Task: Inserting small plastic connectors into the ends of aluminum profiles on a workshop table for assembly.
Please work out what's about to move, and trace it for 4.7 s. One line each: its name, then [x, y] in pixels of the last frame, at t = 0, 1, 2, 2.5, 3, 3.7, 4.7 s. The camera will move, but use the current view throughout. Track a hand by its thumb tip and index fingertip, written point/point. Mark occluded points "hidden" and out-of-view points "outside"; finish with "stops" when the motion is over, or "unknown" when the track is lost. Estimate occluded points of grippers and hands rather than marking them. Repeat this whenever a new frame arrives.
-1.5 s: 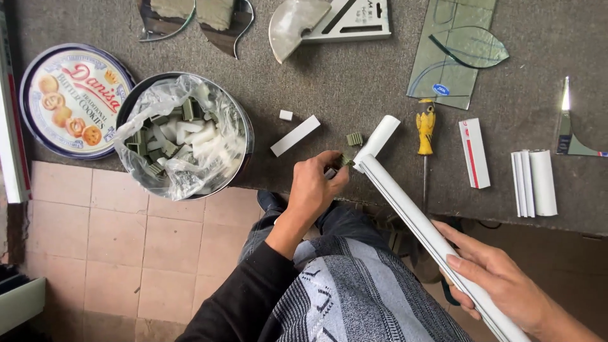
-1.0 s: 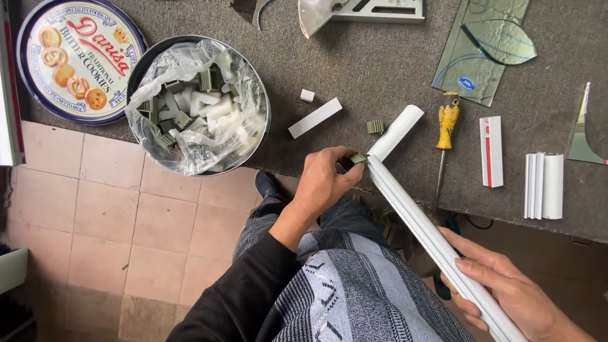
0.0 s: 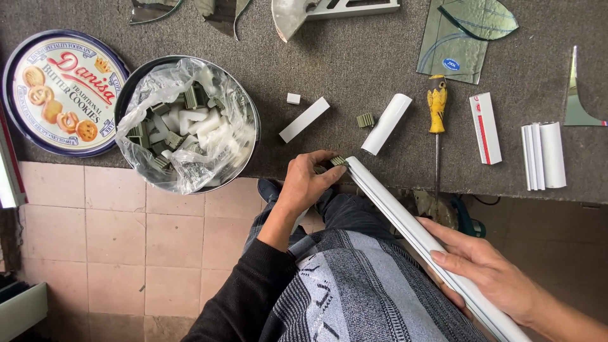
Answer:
long white aluminum profile: [435, 254] [510, 95] [516, 117] stops
short white aluminum profile with red stripe: [321, 169] [329, 198] [355, 176] [354, 160] [344, 164] [327, 176] [319, 187]
green ribbed plastic connector: [338, 161] [345, 150] [375, 154] [373, 153] [363, 159] [345, 171] [334, 173]
yellow and black screwdriver: [437, 128] [437, 128] [437, 128] [437, 128] [437, 128] [437, 128] [390, 180]
left hand: [343, 168]/[339, 155] [353, 157]/[345, 149] [377, 181]/[359, 167] [380, 168]/[368, 145] [367, 170]/[359, 146] [344, 180]/[344, 158] [333, 181]/[333, 160]
right hand: [433, 257]/[412, 218] [496, 78]/[519, 46] [384, 152]/[376, 138] [377, 157]/[372, 140] [369, 162]/[364, 148] [350, 176]/[351, 156] [420, 212]/[409, 198]

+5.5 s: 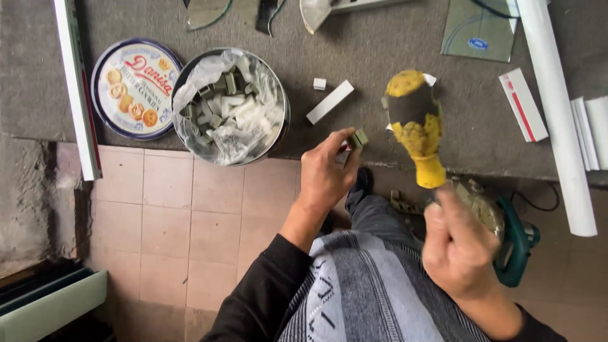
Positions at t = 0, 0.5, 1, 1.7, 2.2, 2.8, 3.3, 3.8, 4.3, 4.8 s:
short white aluminum profile with red stripe: [343, 152] [346, 158] [345, 157] [344, 155] [343, 156] [343, 150] [343, 151] [348, 141] [363, 150] [357, 179]
green ribbed plastic connector: [358, 139] [359, 147] [359, 143] [355, 148] [356, 147] [358, 139] [358, 143] [363, 137] [383, 134] [382, 130]
yellow and black screwdriver: [428, 166] [452, 182] [441, 176] [410, 169] [449, 177] [442, 171] [441, 180] [427, 148] [428, 148] [413, 193]
left hand: [357, 150]/[355, 135] [356, 150]/[355, 135] [357, 146]/[356, 135] [356, 157]/[352, 143] [358, 157]/[353, 141] [360, 153]/[353, 138] [357, 163]/[354, 150] [365, 147]/[357, 131] [367, 158]/[355, 159] [358, 177]/[345, 177]
right hand: [429, 208]/[425, 188] [439, 215]/[434, 200] [443, 210]/[448, 187] [431, 211]/[421, 193] [457, 217]/[467, 201] [439, 211]/[424, 202] [444, 228]/[434, 223] [445, 196]/[438, 170] [464, 210]/[470, 174] [503, 255]/[471, 245]

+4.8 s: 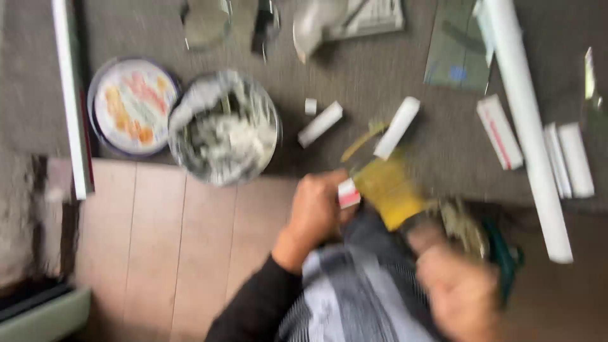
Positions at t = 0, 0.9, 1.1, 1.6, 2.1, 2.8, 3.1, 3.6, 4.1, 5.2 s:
short white aluminum profile with red stripe: [347, 194] [326, 180] [333, 171] [372, 168] [380, 183] [368, 174] [360, 161] [344, 163] [334, 158] [334, 163]
green ribbed plastic connector: [372, 146] [372, 139] [365, 137] [403, 156] [411, 176] [386, 170] [379, 156] [364, 157] [350, 154] [348, 159]
yellow and black screwdriver: [401, 209] [436, 121] [436, 121] [436, 121] [436, 121] [436, 121] [436, 121] [436, 121] [440, 123] [450, 189]
left hand: [348, 192]/[335, 192] [339, 180]/[334, 156] [344, 172]/[339, 148] [386, 177]/[381, 150] [399, 192]/[386, 171] [384, 184]/[379, 161] [377, 169]/[375, 150] [364, 166]/[358, 147] [349, 162]/[343, 146] [344, 169]/[343, 154]
right hand: [485, 272]/[456, 261] [377, 147]/[375, 131] [366, 147]/[366, 131] [405, 172]/[407, 142] [406, 192]/[408, 161] [386, 180]/[386, 161] [379, 163]/[379, 148] [371, 167]/[362, 147] [453, 152]/[459, 152] [458, 231]/[446, 212]

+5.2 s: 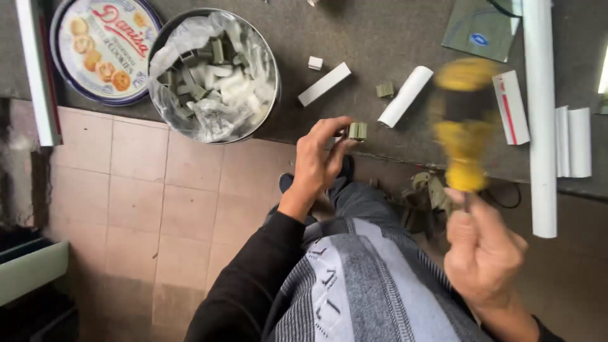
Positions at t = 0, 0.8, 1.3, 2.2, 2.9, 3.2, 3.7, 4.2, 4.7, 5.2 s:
short white aluminum profile with red stripe: [341, 134] [346, 134] [349, 140] [349, 144] [347, 145] [355, 141] [357, 142] [358, 144] [358, 145] [358, 140]
green ribbed plastic connector: [357, 131] [361, 130] [363, 135] [361, 139] [361, 141] [368, 136] [370, 138] [371, 139] [371, 140] [370, 135]
yellow and black screwdriver: [465, 171] [467, 175] [498, 202] [402, 171] [418, 171] [441, 173] [429, 176] [434, 174] [452, 179] [421, 169]
left hand: [352, 142]/[353, 125] [355, 137]/[359, 124] [355, 144]/[360, 132] [354, 135]/[358, 116] [367, 150]/[360, 142] [369, 148]/[363, 129] [376, 149]/[366, 137] [377, 152]/[370, 143] [377, 149]/[359, 147] [383, 152]/[374, 135]
right hand: [469, 215]/[458, 195] [447, 220]/[446, 195] [460, 228]/[459, 204] [447, 217]/[440, 200] [439, 224]/[438, 201] [445, 219]/[440, 209] [447, 217]/[444, 202] [444, 222]/[441, 202] [451, 218]/[447, 200] [451, 218]/[445, 202]

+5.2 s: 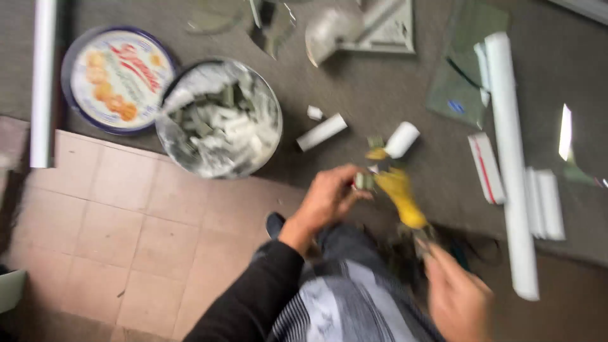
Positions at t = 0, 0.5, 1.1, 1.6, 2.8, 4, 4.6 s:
long white aluminum profile: [511, 161] [511, 161] [511, 161] [521, 163] [421, 259] [415, 276] [422, 300]
short white aluminum profile with red stripe: [352, 184] [344, 207] [342, 233] [347, 227] [301, 206] [311, 209] [313, 240]
green ribbed plastic connector: [364, 181] [352, 163] [356, 190] [360, 180] [348, 156] [338, 201] [333, 244]
yellow and black screwdriver: [410, 215] [483, 184] [441, 174] [431, 164] stops
left hand: [375, 197]/[367, 181] [357, 172]/[352, 176] [370, 207]/[359, 211] [367, 192]/[365, 198] [346, 180]/[347, 152] [328, 226]/[338, 184] [322, 249]/[343, 241]
right hand: [439, 264]/[432, 248] [479, 238]/[465, 218] [453, 211]/[454, 206] [489, 159]/[500, 152] [439, 278]/[422, 252] [420, 312]/[437, 272] [421, 312]/[425, 284]

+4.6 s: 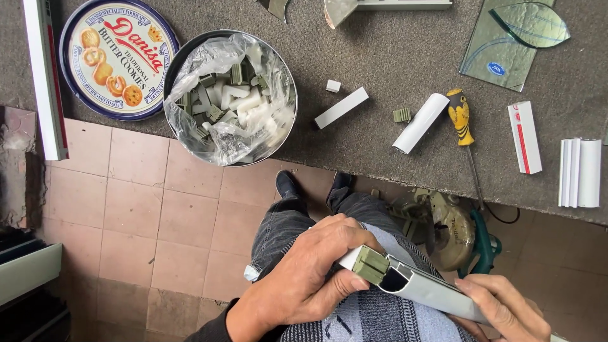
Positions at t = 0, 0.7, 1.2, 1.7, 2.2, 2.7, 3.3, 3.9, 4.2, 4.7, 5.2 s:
long white aluminum profile: [456, 301] [453, 308] [465, 291] [457, 286] [451, 287] [461, 282] [463, 282] [504, 270] [486, 279] [461, 267] [479, 273]
short white aluminum profile with red stripe: [348, 259] [341, 261] [362, 239] [340, 272] [308, 238] [312, 234] [341, 240] [338, 237] [340, 238] [362, 214] [366, 236]
green ribbed plastic connector: [371, 265] [367, 264] [389, 224] [396, 211] [352, 180] [361, 179] [385, 196] [369, 164] [373, 170] [385, 184] [395, 217]
left hand: [362, 279]/[379, 255] [359, 281]/[371, 251] [386, 249]/[385, 220] [391, 225]/[388, 244] [347, 185]/[359, 219] [345, 180]/[369, 207] [374, 223]/[393, 193] [357, 180]/[373, 197] [368, 190]/[378, 197] [380, 209]/[379, 180] [386, 245]/[397, 196]
right hand: [449, 303]/[455, 277] [464, 313]/[451, 289] [489, 307]/[439, 271] [479, 295]/[448, 274] [469, 288]/[435, 260] [474, 284]/[424, 268] [484, 285]/[425, 267] [492, 242]/[451, 265] [476, 251]/[438, 269] [456, 267]/[450, 285] [463, 287]/[460, 249]

